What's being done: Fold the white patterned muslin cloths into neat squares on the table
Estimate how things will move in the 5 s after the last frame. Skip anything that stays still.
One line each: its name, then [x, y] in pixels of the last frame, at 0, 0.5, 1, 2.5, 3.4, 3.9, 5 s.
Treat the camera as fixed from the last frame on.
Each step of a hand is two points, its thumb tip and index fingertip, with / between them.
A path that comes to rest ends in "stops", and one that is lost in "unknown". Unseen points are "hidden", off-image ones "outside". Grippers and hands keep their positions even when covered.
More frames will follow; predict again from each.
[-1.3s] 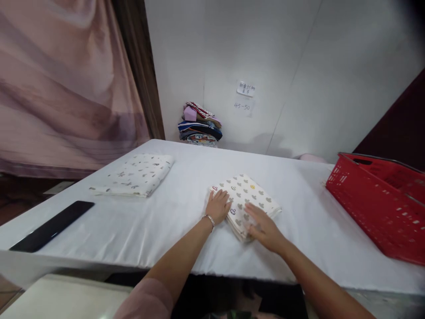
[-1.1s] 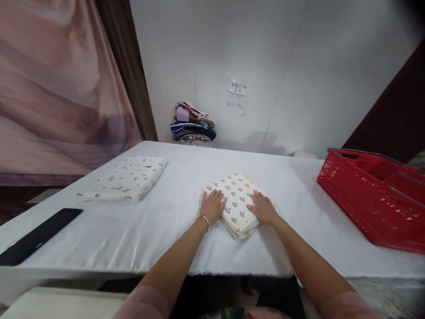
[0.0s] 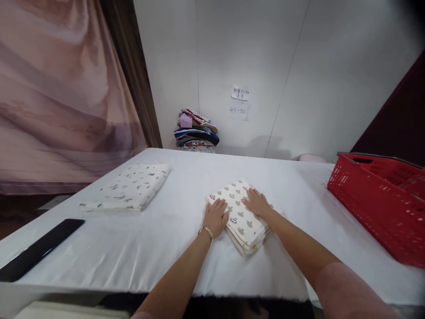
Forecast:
folded white muslin cloth with grey and yellow motifs: [239, 214] [244, 214] [251, 221] [246, 219] [245, 217] stops
left hand: [227, 213]/[229, 204] [227, 213]/[229, 204] [226, 212]/[215, 200] [220, 227]/[218, 236] [222, 212]/[218, 217] [221, 201]/[219, 205] [223, 190]/[221, 194]
right hand: [244, 199]/[246, 191] [259, 201]/[265, 199] unknown

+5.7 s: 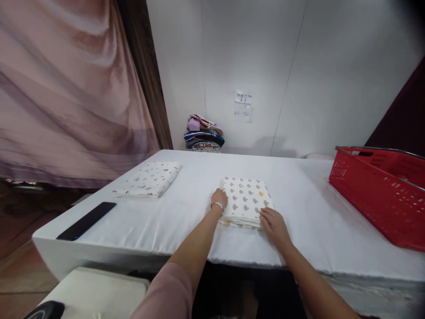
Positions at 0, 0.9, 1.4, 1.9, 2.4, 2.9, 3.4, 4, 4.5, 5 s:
right hand: [262, 218]/[258, 214] [281, 208]/[278, 208] [268, 208]/[272, 203] [277, 223]/[276, 216] [276, 223]/[274, 219] [279, 224]/[276, 221] [274, 227]/[275, 219] [276, 224]/[274, 215] [268, 224]/[263, 220] [269, 219]/[266, 221]

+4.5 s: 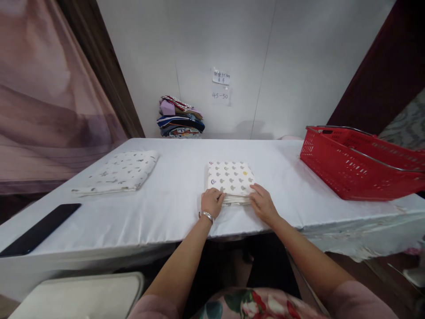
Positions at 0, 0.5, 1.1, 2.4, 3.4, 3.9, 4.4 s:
right hand: [253, 199]/[249, 196] [254, 195]/[251, 197] [252, 197]/[251, 198] [258, 201]/[256, 191] [261, 196]/[258, 193] [262, 200]/[258, 192] [244, 200]/[244, 189]

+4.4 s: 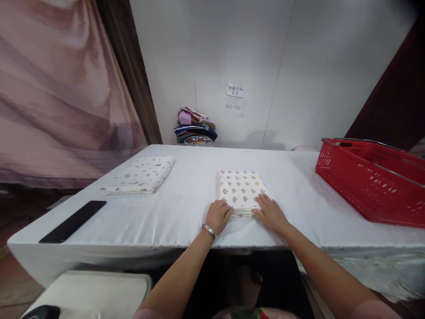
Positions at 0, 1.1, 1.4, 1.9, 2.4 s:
right hand: [255, 210]/[255, 199] [258, 190]/[260, 185] [261, 188]/[263, 176] [248, 182]/[250, 173] [253, 194]/[249, 181]

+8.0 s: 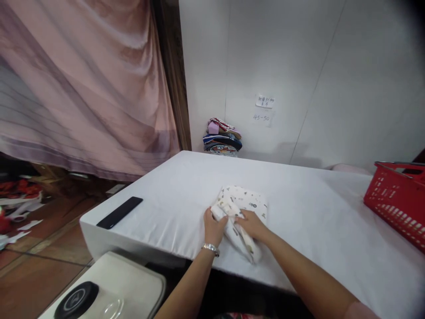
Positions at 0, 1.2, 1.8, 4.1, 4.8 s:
white muslin cloth with small scattered prints: hidden [278, 220] [277, 220] [263, 184] [273, 197]

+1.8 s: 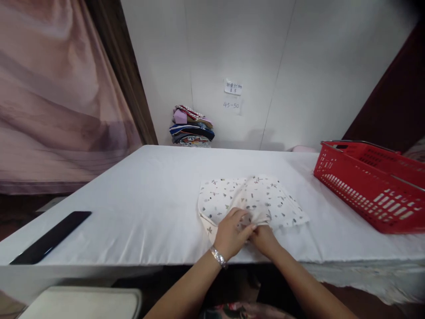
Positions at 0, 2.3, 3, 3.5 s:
white muslin cloth with small scattered prints: [250, 205] [236, 173] [246, 184] [250, 197]
left hand: [252, 226]/[251, 214] [199, 184]/[195, 183] [236, 235]/[242, 228] [225, 205]/[223, 203]

